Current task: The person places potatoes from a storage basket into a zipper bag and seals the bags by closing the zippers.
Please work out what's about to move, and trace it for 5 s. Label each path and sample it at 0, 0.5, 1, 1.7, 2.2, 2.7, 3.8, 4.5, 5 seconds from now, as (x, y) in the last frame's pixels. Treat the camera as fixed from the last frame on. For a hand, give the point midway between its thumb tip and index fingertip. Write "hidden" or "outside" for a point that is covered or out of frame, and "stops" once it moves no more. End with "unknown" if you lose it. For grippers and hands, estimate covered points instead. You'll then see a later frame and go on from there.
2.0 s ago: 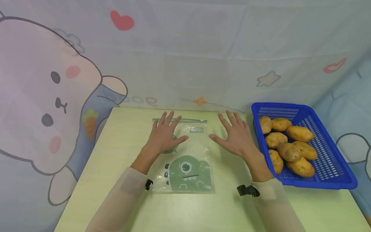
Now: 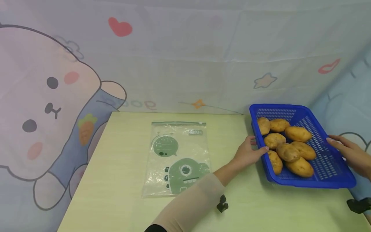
blue plastic basket: (299, 146) (299, 145) (295, 145) (281, 146) (280, 145) stops
clear zipper bag with green monster print: (178, 159) (178, 159) (178, 159) (178, 159) (178, 159) (178, 159) (178, 159) (201, 155) (200, 156)
round brownish potato: (288, 152) (288, 153) (284, 152) (271, 152) stops
large yellow potato: (300, 167) (300, 167) (295, 167) (284, 166) stops
oval golden potato: (304, 151) (304, 151) (299, 150) (290, 150) stops
oblong brownish potato: (275, 162) (275, 162) (270, 162) (258, 162) stops
small yellow potato: (275, 140) (275, 141) (270, 140) (259, 140) stops
left hand: (255, 140) (257, 142) (252, 141) (242, 141) (242, 142) (242, 142) (217, 123) (201, 116) (198, 119)

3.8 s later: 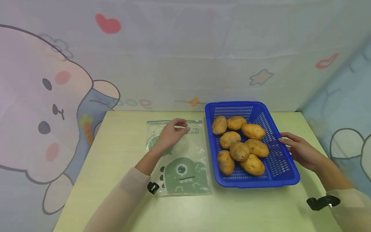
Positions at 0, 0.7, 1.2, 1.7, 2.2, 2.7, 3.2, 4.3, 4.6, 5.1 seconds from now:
clear zipper bag with green monster print: (177, 157) (174, 158) (174, 159) (170, 154) (164, 147) (172, 142) (181, 146) (182, 148) stops
left hand: (187, 124) (175, 118) (172, 121) (167, 119) (166, 115) (183, 121) (200, 130) (205, 132) stops
right hand: (270, 137) (270, 137) (270, 138) (271, 137) (270, 138) (270, 138) (270, 137) (271, 135) (266, 128) (226, 128)

